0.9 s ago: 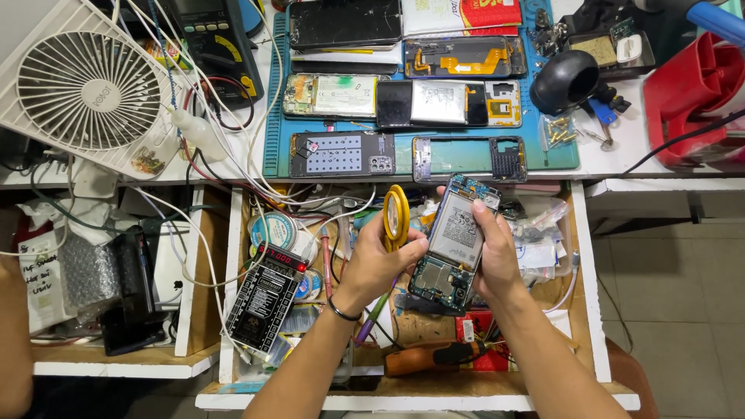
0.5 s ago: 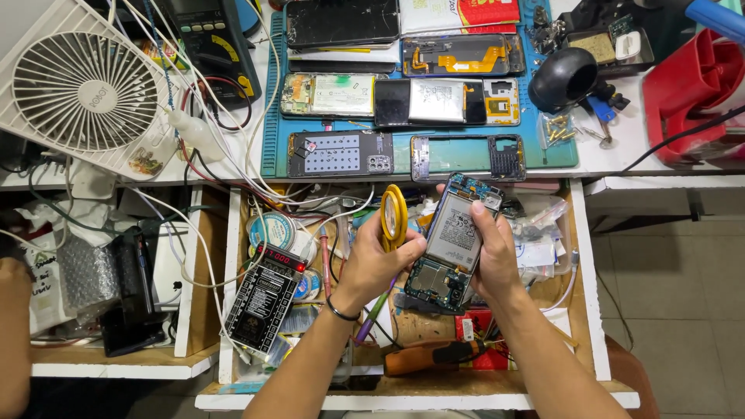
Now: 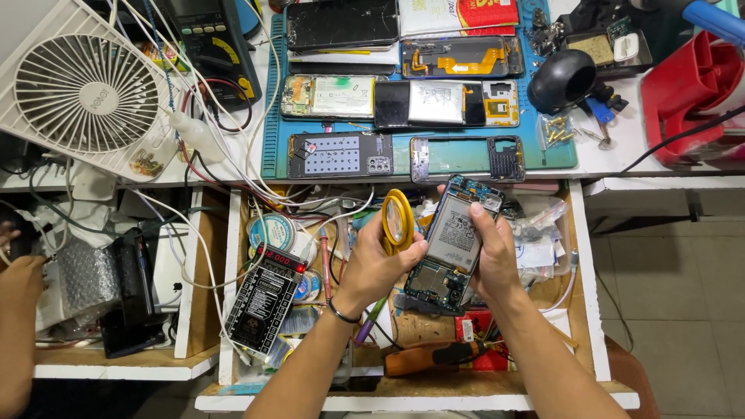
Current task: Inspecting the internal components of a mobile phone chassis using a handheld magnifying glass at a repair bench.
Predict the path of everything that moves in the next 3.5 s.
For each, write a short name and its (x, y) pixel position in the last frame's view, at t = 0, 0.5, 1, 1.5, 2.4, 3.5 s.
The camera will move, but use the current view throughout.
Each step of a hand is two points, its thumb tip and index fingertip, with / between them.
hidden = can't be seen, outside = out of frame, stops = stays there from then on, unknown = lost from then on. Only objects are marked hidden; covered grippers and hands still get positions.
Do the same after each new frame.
yellow magnifying glass: (397, 221) (410, 227) (385, 217) (428, 214) (416, 207) (457, 228)
opened phone chassis with battery and circuit board: (454, 243) (455, 248) (457, 246) (455, 252) (459, 245) (461, 257)
left hand: (425, 245)/(412, 231) (434, 251)/(421, 234) (405, 239)/(391, 223) (422, 242)/(401, 188) (414, 237)/(390, 190) (434, 255)/(424, 219)
right hand: (473, 215)/(448, 202) (466, 217)/(458, 206) (465, 214)/(464, 212) (467, 214)/(460, 206) (470, 209)/(458, 199) (461, 237)/(477, 226)

